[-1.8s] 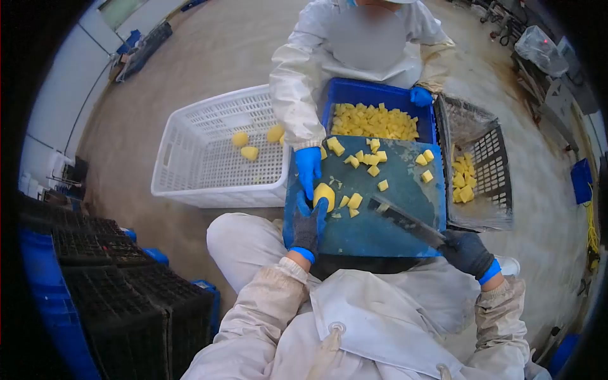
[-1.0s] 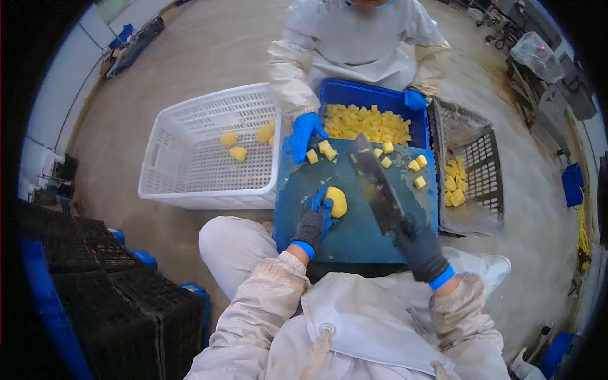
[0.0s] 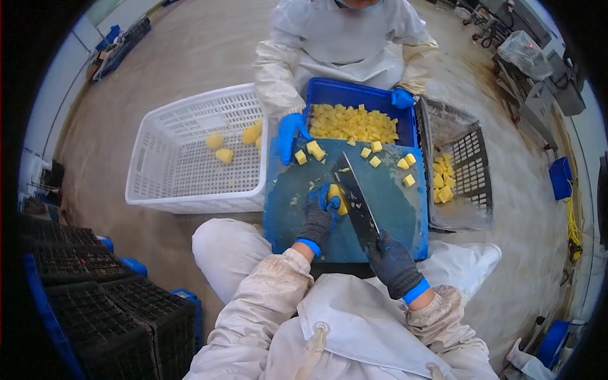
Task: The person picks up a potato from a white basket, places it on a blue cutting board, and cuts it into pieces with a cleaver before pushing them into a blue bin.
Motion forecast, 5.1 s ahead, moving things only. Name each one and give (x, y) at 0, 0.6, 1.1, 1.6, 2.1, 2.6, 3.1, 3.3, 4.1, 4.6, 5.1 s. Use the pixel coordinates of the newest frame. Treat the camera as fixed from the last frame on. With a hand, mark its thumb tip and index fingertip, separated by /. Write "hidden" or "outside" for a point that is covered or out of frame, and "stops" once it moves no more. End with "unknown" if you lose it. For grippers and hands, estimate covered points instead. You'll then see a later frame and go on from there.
steel cleaver: (357, 201) (353, 192) (346, 188) (328, 203) (335, 203) (403, 216) (417, 208) (417, 209) (416, 214) stops
peeled potato: (337, 199) (338, 198) (337, 198) (328, 216) (330, 212) stops
left hand: (338, 199)/(327, 183) (338, 200)/(327, 183) (338, 201)/(327, 185) (327, 214)/(319, 201) (333, 213)/(324, 195) (318, 201)/(311, 187) (300, 210)/(295, 196) (303, 212)/(297, 198) unknown
right hand: (369, 246)/(377, 243) (365, 232)/(372, 232) (358, 233)/(364, 232) (342, 250)/(350, 244) (341, 250)/(347, 248) (396, 263)/(397, 258) (406, 255)/(408, 257) stops

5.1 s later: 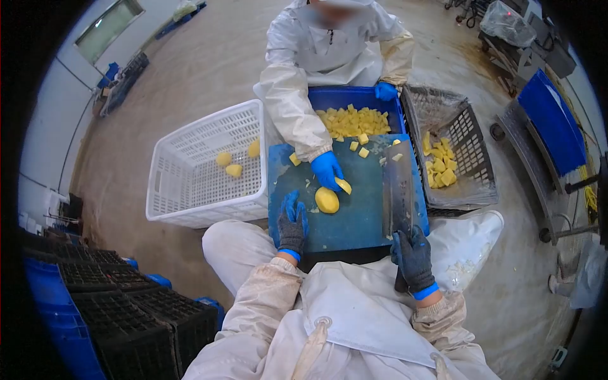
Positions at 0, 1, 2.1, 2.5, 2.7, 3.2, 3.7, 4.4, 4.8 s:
steel cleaver: (399, 190) (404, 192) (374, 191) (347, 206) (340, 204) (337, 205) (328, 193) (323, 200) (368, 188)
left hand: (301, 205)/(296, 193) (303, 207)/(298, 196) (332, 215)/(314, 194) (324, 212)/(312, 199) (324, 212)/(311, 197) (324, 212)/(311, 199) (323, 212)/(311, 200) (318, 216)/(311, 203) (325, 212)/(332, 191)
right hand: (396, 233)/(398, 236) (400, 237)/(401, 237) (388, 240)/(386, 240) (369, 242)/(374, 239) (364, 240)/(369, 237) (362, 239)/(369, 236) (353, 227)/(361, 225) (350, 234)/(354, 231) (383, 234)/(385, 235)

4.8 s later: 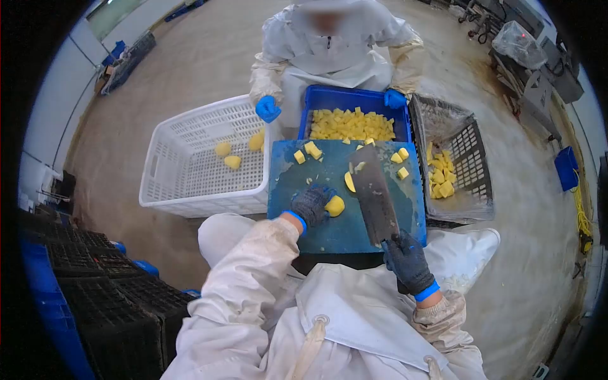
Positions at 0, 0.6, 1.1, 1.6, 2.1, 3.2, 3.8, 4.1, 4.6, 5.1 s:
steel cleaver: (374, 195) (347, 200) (338, 192) (339, 205) (337, 206) (333, 204) (385, 181) (420, 187) (424, 184) (424, 185)
peeled potato: (333, 205) (330, 203) (330, 202) (330, 202) (332, 201) (335, 199) (334, 202) (340, 199) (337, 183) (333, 166)
peeled potato half: (351, 181) (351, 181) (351, 181) (351, 181) (351, 181) (351, 181) (351, 181) (351, 181) (351, 181) (347, 203)
left hand: (326, 214)/(334, 193) (330, 215)/(318, 197) (328, 213)/(317, 198) (327, 214)/(319, 199) (325, 213)/(317, 199) (326, 214)/(319, 200) (329, 216)/(317, 196) (345, 214)/(331, 184) (344, 168)/(339, 147) (351, 209)/(351, 194)
right hand: (386, 242)/(387, 243) (362, 238)/(371, 237) (355, 230)/(363, 228) (357, 242)/(364, 243) (356, 245)/(362, 244) (357, 248)/(359, 242) (394, 234)/(397, 228) (414, 235)/(414, 231) (418, 227)/(417, 222) (418, 229)/(417, 221)

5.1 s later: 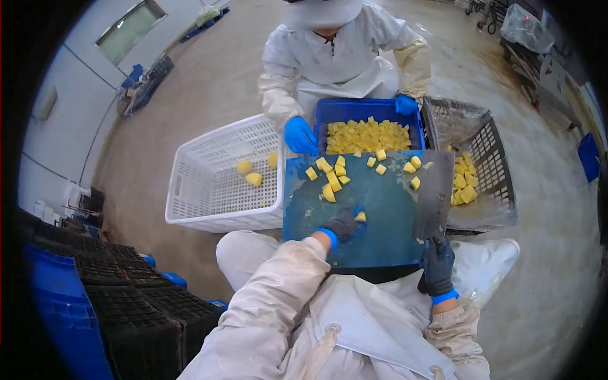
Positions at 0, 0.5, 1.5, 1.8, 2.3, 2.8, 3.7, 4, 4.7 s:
steel cleaver: (434, 195) (376, 221) (355, 231) (354, 225) (406, 218) (376, 224) (364, 234) (360, 229) (365, 248)
peeled potato half: (359, 217) (345, 224) (346, 223) (343, 225) (360, 218) stops
left hand: (362, 223)/(363, 208) (338, 228)/(330, 215) (339, 230)/(335, 228) (337, 228)/(333, 220) (361, 231)/(365, 211) (352, 232)/(345, 215) (349, 229)/(345, 217) (350, 230)/(345, 218) (301, 214)/(297, 208)
right hand: (429, 243)/(428, 233) (397, 263)/(402, 260) (381, 262)/(386, 260) (378, 260)/(381, 254) (410, 265)/(409, 262) (391, 265)/(398, 266) (376, 273)/(385, 272) (372, 270)/(380, 269) (407, 256)/(407, 248)

